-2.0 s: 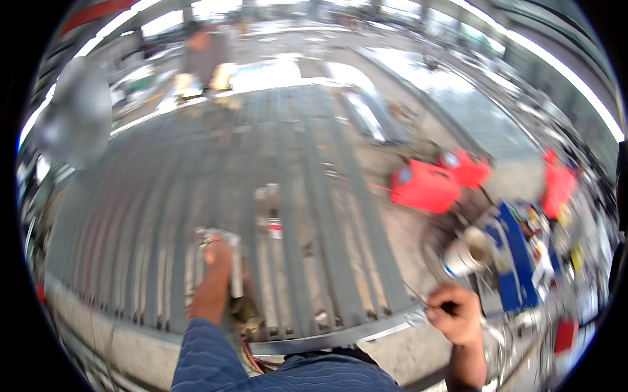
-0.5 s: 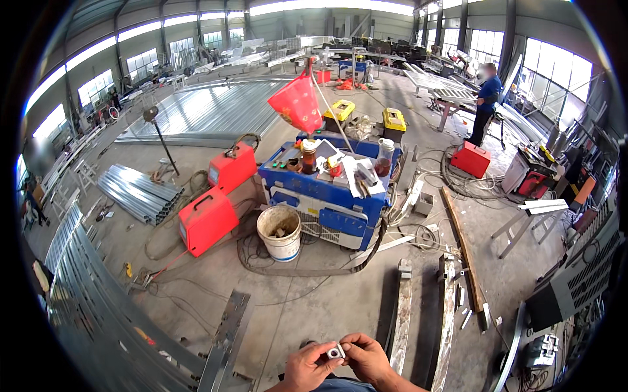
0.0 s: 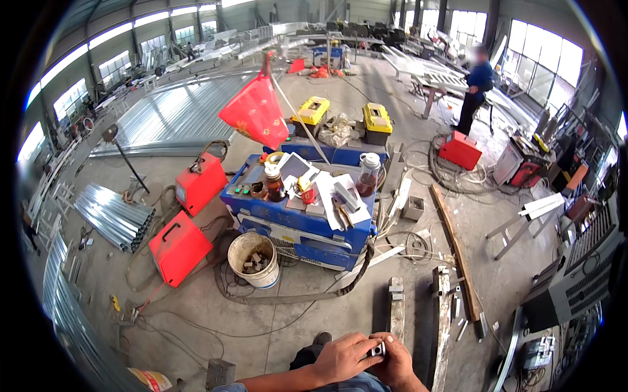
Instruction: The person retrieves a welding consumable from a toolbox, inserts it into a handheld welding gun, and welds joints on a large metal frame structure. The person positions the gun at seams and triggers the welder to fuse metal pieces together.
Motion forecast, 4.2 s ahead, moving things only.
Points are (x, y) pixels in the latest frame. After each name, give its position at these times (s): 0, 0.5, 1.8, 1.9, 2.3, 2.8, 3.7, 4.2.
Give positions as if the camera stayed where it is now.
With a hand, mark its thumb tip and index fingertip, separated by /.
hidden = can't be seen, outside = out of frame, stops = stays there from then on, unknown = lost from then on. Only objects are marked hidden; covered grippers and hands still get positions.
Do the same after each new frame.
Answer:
square metal lens holder: (377, 350) (420, 281) (445, 162) (438, 155) (413, 139) (402, 133) (395, 129) hidden
left hand: (381, 360)/(379, 344) (396, 275)/(391, 263) (428, 156)/(424, 152) (423, 153)/(418, 149) (402, 131)/(393, 126) (382, 127)/(371, 119) (364, 110)/(357, 113) (347, 112)/(337, 109)
right hand: (387, 338)/(376, 337) (424, 272)/(422, 274) (442, 155)/(439, 156) (434, 149)/(431, 150) (409, 134)/(406, 135) (398, 128)/(396, 131) (391, 126)/(389, 128) (393, 112)/(392, 112)

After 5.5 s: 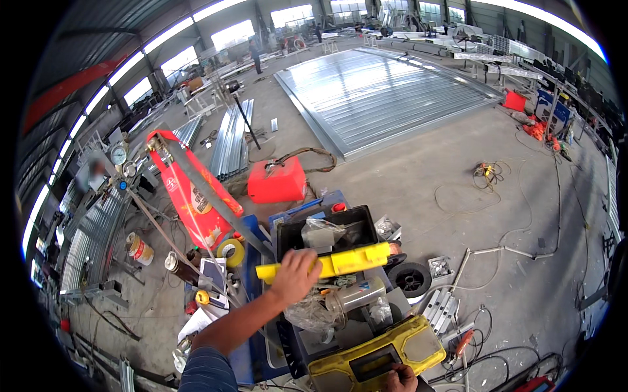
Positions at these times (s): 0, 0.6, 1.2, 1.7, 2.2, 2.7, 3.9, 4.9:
black toolbox with bright yellow lid: (326, 245) (330, 253) (331, 263) (331, 263) (331, 263) (329, 262) (318, 237) (318, 237)
small silver foil pouch: hidden hidden hidden (331, 247) (320, 236) (326, 329) outside hidden
left hand: (313, 277)/(317, 259) (325, 290)/(325, 262) (305, 259)/(304, 252) (318, 247)/(321, 245) (316, 235)/(312, 238) (324, 320)/(318, 317) outside unknown
right hand: (392, 371)/(390, 369) (391, 374)/(390, 372) (391, 377)/(390, 375) (389, 378)/(390, 373) (388, 377)/(388, 374) (389, 374)/(389, 370) outside unknown

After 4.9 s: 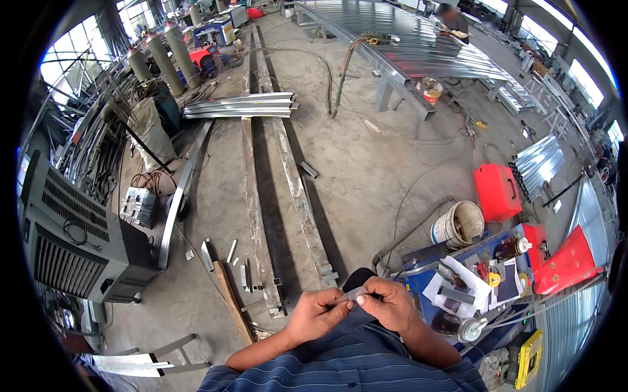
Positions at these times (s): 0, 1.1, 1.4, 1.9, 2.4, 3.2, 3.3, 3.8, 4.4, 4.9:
small silver foil pouch: (351, 296) (360, 214) (365, 195) (371, 165) (365, 143) (367, 132) (366, 131) (368, 126) (368, 121) (369, 115)
left hand: (351, 306)/(346, 306) (357, 116)/(353, 115) (348, 85)/(344, 83) (339, 54)/(338, 50) (346, 40)/(345, 37) (351, 25)/(349, 24) (349, 25)/(348, 24) (346, 21)/(345, 19) (348, 23)/(345, 20) (331, 31)/(328, 32)
right hand: (359, 298)/(360, 298) (367, 110)/(372, 112) (355, 80)/(360, 81) (347, 56)/(346, 61) (351, 45)/(352, 48) (359, 29)/(359, 33) (358, 29)/(358, 33) (353, 27)/(351, 30) (352, 23)/(354, 25) (354, 20)/(354, 19)

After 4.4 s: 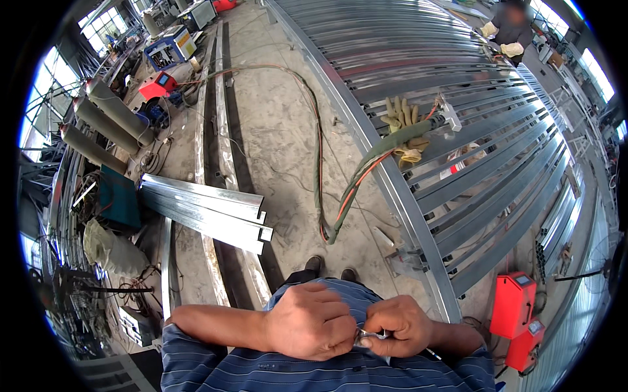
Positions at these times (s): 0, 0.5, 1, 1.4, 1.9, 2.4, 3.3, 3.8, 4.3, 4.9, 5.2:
square metal lens holder: hidden hidden hidden hidden hidden (338, 237) (361, 174) (368, 155) (347, 113) (363, 95) (367, 91)
small silver foil pouch: (374, 337) (369, 341) (365, 300) (360, 271) (345, 252) (295, 230) (252, 143) (252, 143) (252, 143) (252, 143) hidden
clear round protective lens: hidden hidden hidden hidden hidden hidden (339, 153) (320, 131) (322, 84) (335, 82) (346, 80)
small purple-tinted lens: hidden hidden hidden hidden hidden hidden hidden hidden (347, 112) (364, 95) (367, 91)
left hand: (349, 336)/(337, 331) (294, 257)/(284, 263) (324, 275)/(322, 250) (352, 279)/(356, 266) (343, 260)/(341, 259) (299, 239)/(288, 232) (330, 160)/(335, 151) (321, 131)/(320, 134) (322, 85)/(322, 84) (333, 79)/(334, 81) (343, 77)/(344, 78)
right hand: (361, 344)/(369, 337) (374, 349)/(372, 340) (363, 301)/(366, 292) (364, 278)/(369, 273) (347, 263)/(353, 257) (314, 235)/(315, 224) (343, 160)/(345, 158) (378, 146)/(370, 144) (347, 118)/(357, 108) (356, 97)/(367, 92) (358, 92)/(370, 87)

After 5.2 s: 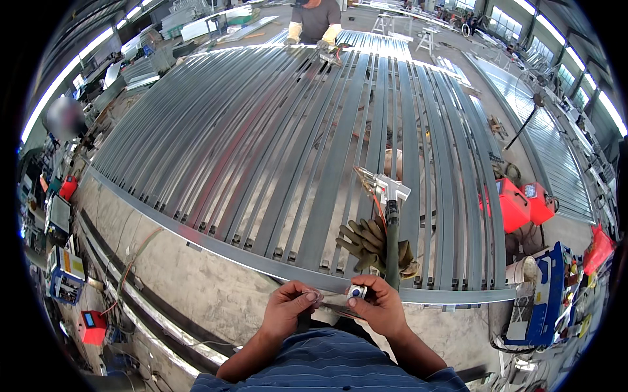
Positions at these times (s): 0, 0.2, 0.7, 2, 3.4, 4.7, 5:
square metal lens holder: (356, 292) (333, 276) (262, 195) (270, 173) (269, 182) (285, 195) (271, 189)
clear round protective lens: (316, 295) (303, 277) (243, 232) (253, 211) (251, 217) (274, 210) (254, 200)
small purple-tinted lens: (356, 292) (333, 276) (263, 194) (270, 173) (269, 182) (294, 203) (298, 198)
left hand: (311, 295)/(311, 294) (299, 278)/(299, 276) (242, 239)/(241, 233) (251, 214)/(251, 208) (248, 217)/(248, 213) (275, 213)/(272, 211) (252, 201)/(253, 200)
right hand: (350, 301)/(353, 283) (328, 286)/(334, 270) (255, 205)/(267, 187) (262, 188)/(270, 158) (261, 198)/(273, 167) (304, 194)/(296, 194) (310, 192)/(302, 192)

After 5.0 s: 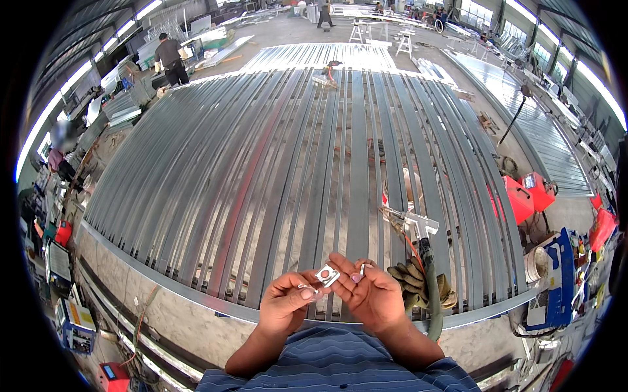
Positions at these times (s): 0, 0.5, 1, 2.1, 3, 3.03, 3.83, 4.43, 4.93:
square metal lens holder: (327, 275) (339, 285) (374, 290) (361, 319) hidden hidden hidden (364, 329) (387, 343)
clear round protective lens: (310, 290) (317, 298) (324, 307) (330, 308) (331, 318) (330, 317) (337, 321) (337, 317) (336, 308)
left hand: (307, 291)/(309, 291) (314, 300)/(315, 299) (324, 309)/(327, 305) (331, 311)/(326, 308) (326, 320)/(330, 320) (327, 320)/(330, 320) (340, 323)/(334, 316) (338, 321)/(335, 319) (335, 312)/(334, 314)
right hand: (368, 269)/(360, 271) (376, 279)/(362, 271) (372, 295)/(371, 280) (334, 310)/(343, 307) (337, 321)/(341, 320) (337, 321)/(341, 320) (337, 323)/(343, 319) (337, 322)/(347, 317) (361, 330)/(367, 326)

